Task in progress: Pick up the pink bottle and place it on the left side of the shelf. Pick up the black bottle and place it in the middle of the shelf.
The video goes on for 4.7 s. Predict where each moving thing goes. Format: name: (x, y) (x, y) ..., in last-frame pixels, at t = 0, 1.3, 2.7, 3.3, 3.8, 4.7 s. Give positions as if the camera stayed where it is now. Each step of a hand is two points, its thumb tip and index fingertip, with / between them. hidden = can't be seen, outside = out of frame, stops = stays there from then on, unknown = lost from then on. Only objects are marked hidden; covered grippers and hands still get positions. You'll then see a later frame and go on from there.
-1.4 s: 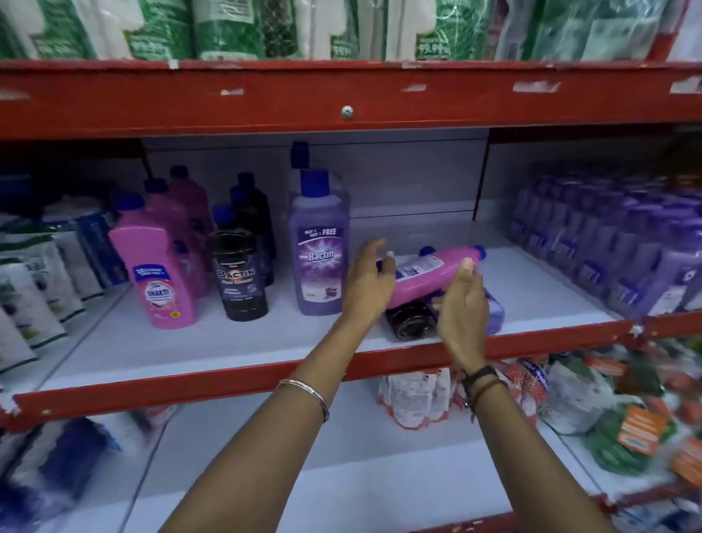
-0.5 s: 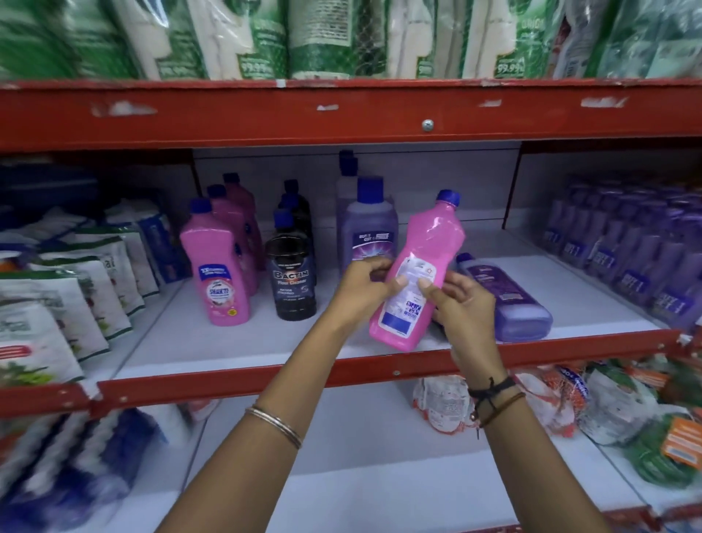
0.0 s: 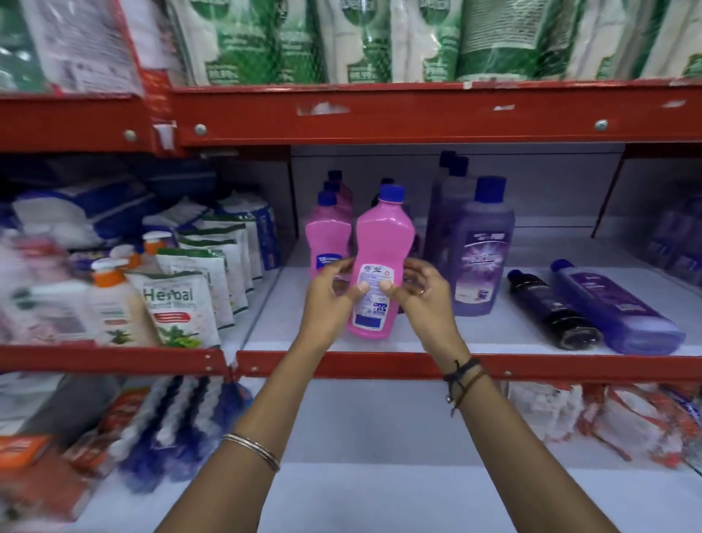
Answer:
pink bottle with blue cap: (380, 265) (321, 279) stops
black bottle with blue cap: (552, 311) (552, 311) (544, 306) (501, 275) (400, 286) (399, 284)
left hand: (367, 283)/(360, 260) (296, 290)/(298, 269) (547, 312)/(529, 300) (486, 295)/(478, 260) (389, 309)/(383, 280) (384, 328)/(381, 273)
right hand: (380, 282)/(396, 260) (337, 288)/(339, 278) (564, 307)/(568, 303) (501, 294)/(521, 273) (401, 308)/(418, 283) (418, 289)/(411, 284)

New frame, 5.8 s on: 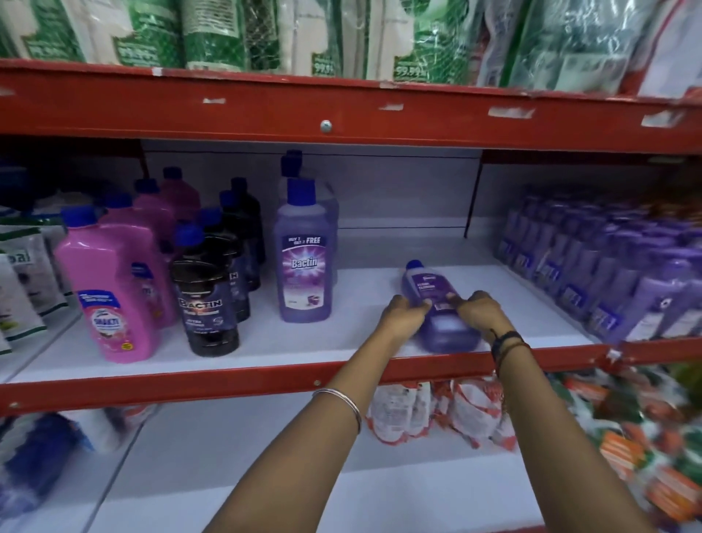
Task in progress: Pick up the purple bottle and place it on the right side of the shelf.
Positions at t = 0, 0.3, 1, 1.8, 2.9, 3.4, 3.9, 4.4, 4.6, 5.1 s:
black bottle with blue cap: (204, 297) (204, 297) (204, 297) (204, 297) (204, 297) (204, 297) (204, 297) (192, 311) (187, 312) (180, 314)
purple bottle with blue cap: (438, 309) (437, 299) (322, 277) (302, 285) (300, 289) stops
left hand: (432, 303)/(416, 310) (429, 307)/(410, 287) (315, 312)/(294, 272) (259, 298)/(276, 291) (225, 307)/(264, 273) (179, 314)/(218, 289) (102, 292)/(163, 266) (78, 326)/(145, 281) (70, 328)/(140, 283) outside/(59, 273)
right hand: (447, 293)/(461, 305) (440, 306)/(444, 309) (322, 312)/(346, 276) (288, 310)/(323, 292) (348, 295)/(331, 285) (356, 307)/(355, 288) (198, 283)/(225, 275) (204, 306)/(162, 309) (200, 309)/(177, 294) (68, 316)/(115, 290)

